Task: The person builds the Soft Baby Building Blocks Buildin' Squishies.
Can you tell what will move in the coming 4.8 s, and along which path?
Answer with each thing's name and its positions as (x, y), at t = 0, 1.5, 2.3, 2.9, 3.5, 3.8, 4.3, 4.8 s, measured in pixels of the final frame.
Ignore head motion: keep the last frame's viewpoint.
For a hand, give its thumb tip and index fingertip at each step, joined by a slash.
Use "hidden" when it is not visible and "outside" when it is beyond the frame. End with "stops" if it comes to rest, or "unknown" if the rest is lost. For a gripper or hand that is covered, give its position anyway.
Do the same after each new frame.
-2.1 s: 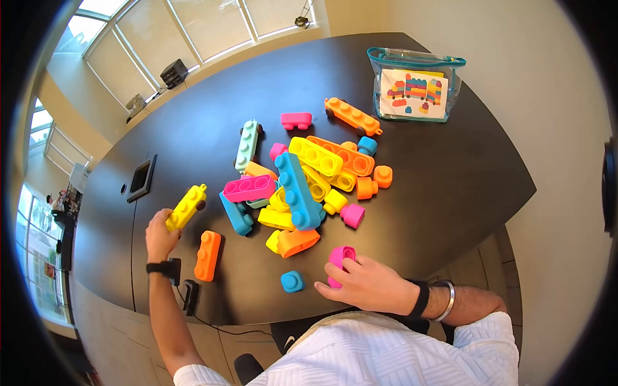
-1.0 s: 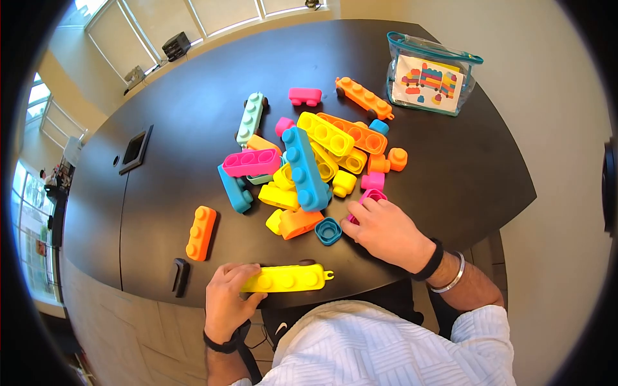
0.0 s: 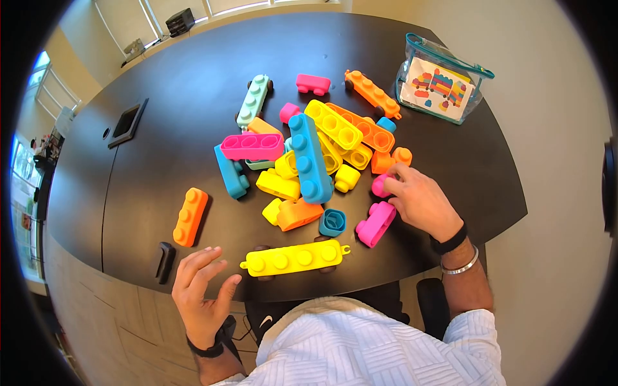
yellow wheeled base block: (294, 259) (298, 255) (300, 255) (301, 254) (301, 254) (301, 254) (303, 245) (304, 244)
pink two-stud block: (377, 223) (377, 223) (394, 211) stops
small pink single-stud block: (382, 185) (260, 261) (261, 263) (261, 261) (261, 261) (261, 261) hidden hidden
pink three-stud block: (252, 147) (252, 147) (252, 147) (252, 147) (240, 210) (299, 292) (308, 262) (308, 257)
left hand: (241, 276)/(222, 261) (264, 275)/(260, 250) (269, 277)/(261, 249) (254, 179)/(258, 124) (261, 221)/(245, 166) (317, 322)/(292, 298) (292, 282)/(286, 249) (290, 274)/(287, 240)
right hand: (392, 198)/(383, 187) (341, 273)/(334, 261) (386, 236)/(385, 217) (386, 252)/(390, 241) (374, 258)/(380, 248) (324, 301)/(319, 271) (333, 273)/(314, 253) (327, 269)/(312, 246)

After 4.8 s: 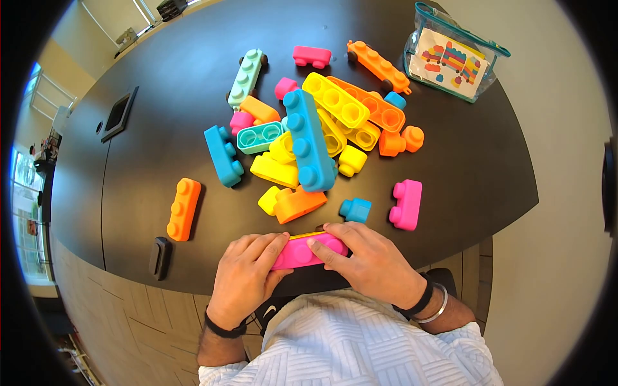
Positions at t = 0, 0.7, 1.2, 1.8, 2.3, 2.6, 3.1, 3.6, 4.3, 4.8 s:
yellow wheeled base block: (305, 234) (291, 239) stops
mint two-stud block: (260, 137) (260, 137) (247, 144) (196, 229) (212, 265) (215, 261) (279, 284) (253, 282) (264, 291) (263, 306)
small orange single-stud block: (391, 144) (391, 144) (391, 144) (391, 144) (390, 137) (403, 140) (316, 261) (290, 269) (301, 280) (302, 298)
small orange single-stud block: (412, 138) (412, 138) (412, 138) (412, 138) (411, 139) (427, 145) (348, 241) (335, 258) (337, 272) (336, 286)
left hand: (290, 270)/(286, 234) (247, 185)/(247, 163) (235, 166)/(234, 149) (212, 239)/(188, 236) (206, 265)/(181, 237) (223, 273)/(184, 236) (286, 305)/(246, 250) (276, 308)/(222, 251) (297, 307)/(251, 273) (300, 316)/(251, 293)
right hand: (330, 264)/(313, 241) (339, 258)/(316, 239) (340, 258)/(317, 237) (415, 160)/(414, 136) (399, 148)/(402, 126) (419, 146)/(419, 131) (344, 258)/(336, 242) (334, 278)/(339, 262) (324, 292)/(329, 253) (318, 317)/(318, 264)

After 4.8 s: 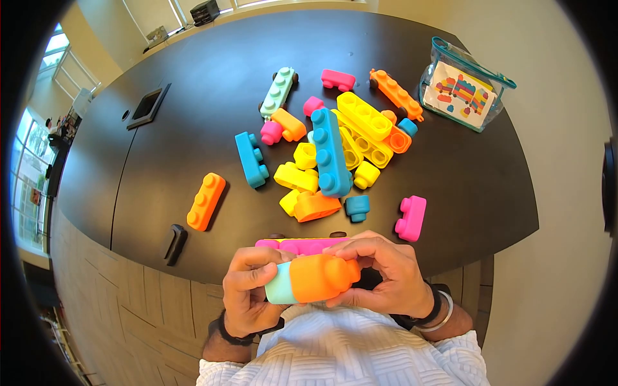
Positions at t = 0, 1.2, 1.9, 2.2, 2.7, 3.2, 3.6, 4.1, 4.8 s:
yellow wheeled base block: (307, 238) (286, 239) (291, 239) (292, 240) (292, 238) (292, 238) (292, 238) (295, 239) hidden
pink three-stud block: (314, 246) (287, 250) (289, 250) (290, 251) (289, 249) (289, 249) (289, 249) (294, 246) hidden
mint two-stud block: (279, 285) hidden (330, 240) stops
small orange single-stud block: (317, 278) (310, 251) stops
small orange single-stud block: (348, 270) (339, 254) (345, 252) (349, 249) (347, 246) (347, 246) (347, 246) (344, 249) (342, 249)
small yellow single-stud block: (366, 175) (366, 175) (366, 175) (366, 175) (366, 174) (376, 181) (311, 278) (278, 254) (284, 251)
left hand: (310, 300)/(275, 265) (279, 264)/(273, 245) (278, 260)/(274, 245) (279, 262)/(274, 244) (252, 260)/(239, 251) (255, 261)/(240, 256) (314, 311)/(282, 276) (286, 271)/(280, 238) (292, 263)/(294, 218)
right hand: (327, 301)/(333, 250) (326, 271)/(320, 229) (331, 275)/(324, 222) (361, 250)/(364, 206) (373, 200)/(363, 174) (380, 206)/(370, 186) (327, 297)/(292, 296) (344, 270)/(340, 254) (344, 269)/(339, 253)

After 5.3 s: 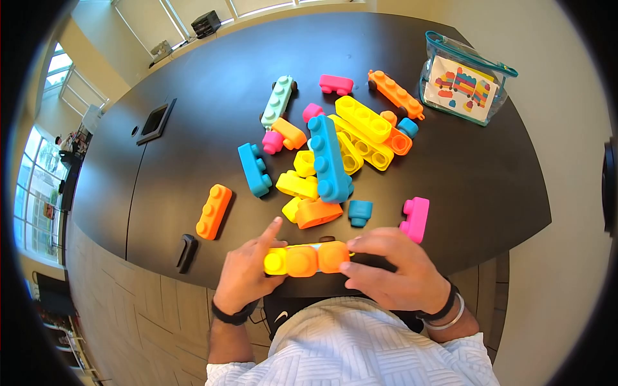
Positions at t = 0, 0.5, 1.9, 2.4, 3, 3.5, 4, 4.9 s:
yellow wheeled base block: hidden (179, 186) (175, 212) stops
pink three-stud block: hidden (172, 186) (171, 202) stops
mint two-stud block: (315, 247) (166, 176) (165, 191) stops
small orange single-stud block: (302, 261) (145, 182) (150, 193) stops
small orange single-stud block: (333, 257) (155, 160) (156, 177) stops
small yellow single-stud block: (276, 262) (147, 205) (154, 214) stops
mint wheeled base block: (278, 100) (278, 100) (284, 92) (266, 72) (315, 262) (314, 266) (301, 268) (307, 266)
long orange four-stud block: (397, 141) (397, 141) (397, 141) (397, 141) (397, 141) (397, 141) (397, 141) (430, 145)
left hand: (284, 269)/(279, 215) (171, 213)/(142, 185) (286, 108)/(281, 104) (257, 96)/(254, 94) (276, 284)/(288, 256) (282, 285)/(288, 261) (261, 284)/(254, 273) (266, 285)/(254, 269)
right hand: (350, 279)/(342, 267) (380, 263)/(389, 251) (437, 257)/(454, 247) (430, 256)/(440, 250) (420, 236)/(432, 223) (414, 213)/(424, 198) (410, 175)/(403, 145) (455, 153)/(476, 142)

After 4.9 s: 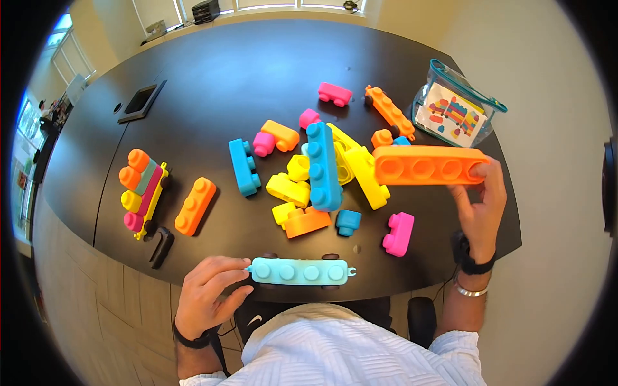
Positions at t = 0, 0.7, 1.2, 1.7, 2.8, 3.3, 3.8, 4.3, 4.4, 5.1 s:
pink two-stud block: (399, 234) (399, 234) (399, 234) (399, 234) (399, 234) (399, 234) (408, 207) (411, 201) stops
small blue single-stud block: (348, 222) (348, 222) (348, 222) (348, 222) (323, 276) (258, 274) (268, 273) (267, 273) (268, 273) (274, 273)
mint wheeled base block: (299, 272) (299, 272) (300, 266) (300, 260) (284, 258) (299, 258) (307, 259) (316, 258) (317, 257) (311, 258)
long orange four-stud block: (429, 166) (315, 268) (299, 270) (299, 273) (289, 270) (300, 272) (309, 272) (313, 271) (314, 270) (314, 264)
yellow three-stud block: (367, 177) (367, 177) (367, 177) (367, 177) (367, 177) (367, 177) (367, 177) (365, 174) (368, 177) (325, 273)
left hand: (254, 290)/(244, 272) (281, 298)/(271, 267) (271, 286)/(267, 261) (270, 287)/(263, 268) (301, 315)/(291, 286) (265, 293)/(261, 260) (270, 287)/(274, 259) (272, 289)/(273, 253) (272, 288)/(274, 253) (277, 286)/(284, 254)
right hand: (449, 176)/(469, 169) (347, 286)/(367, 278) (347, 280)/(336, 266) (343, 285)/(329, 276) (325, 284)/(318, 270) (361, 255)/(367, 239) (405, 224)/(407, 201) (367, 203)/(381, 168) (372, 203)/(383, 167) (346, 287)/(328, 261)

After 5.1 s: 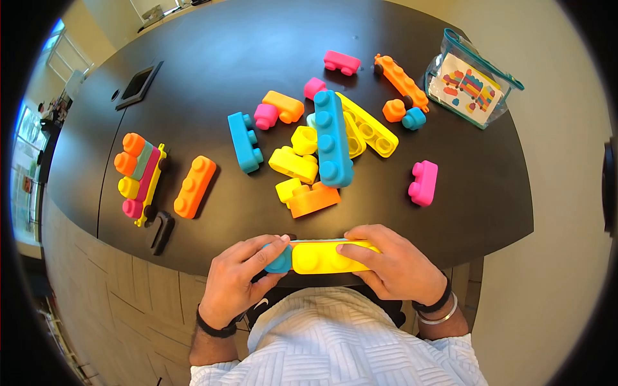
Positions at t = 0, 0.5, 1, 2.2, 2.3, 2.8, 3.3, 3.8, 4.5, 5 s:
pink two-stud block: (423, 182) (423, 182) (427, 180) (271, 261) (273, 261) (276, 263) (278, 262) (280, 261) (273, 257) (273, 261)
mint wheeled base block: (319, 240) (327, 240) (328, 239) (295, 241) (294, 242) (310, 243) (314, 242) (364, 251) (358, 249) (358, 247)
long orange four-stud block: (322, 247) (322, 241) (295, 245) hidden hidden hidden hidden hidden hidden hidden
yellow three-stud block: (334, 257) (337, 256) (339, 255) (326, 256) (325, 256) (337, 257) (338, 257) (325, 254) (320, 249) (321, 249)
left hand: (282, 271)/(288, 237) (281, 271)/(287, 237) (288, 290)/(269, 228) (264, 276)/(256, 250) (264, 275)/(258, 249) (267, 279)/(263, 247) (267, 279)/(265, 251) (263, 276)/(258, 247) (246, 272)/(252, 241) (253, 275)/(251, 245)
right hand: (356, 272)/(337, 245) (366, 261)/(369, 214) (416, 201)/(424, 191) (333, 273)/(294, 262) (332, 273)/(291, 265) (358, 196)/(340, 150) (368, 106)/(367, 90) (419, 154)/(421, 134) (511, 278)/(532, 241) (565, 125)/(572, 90)

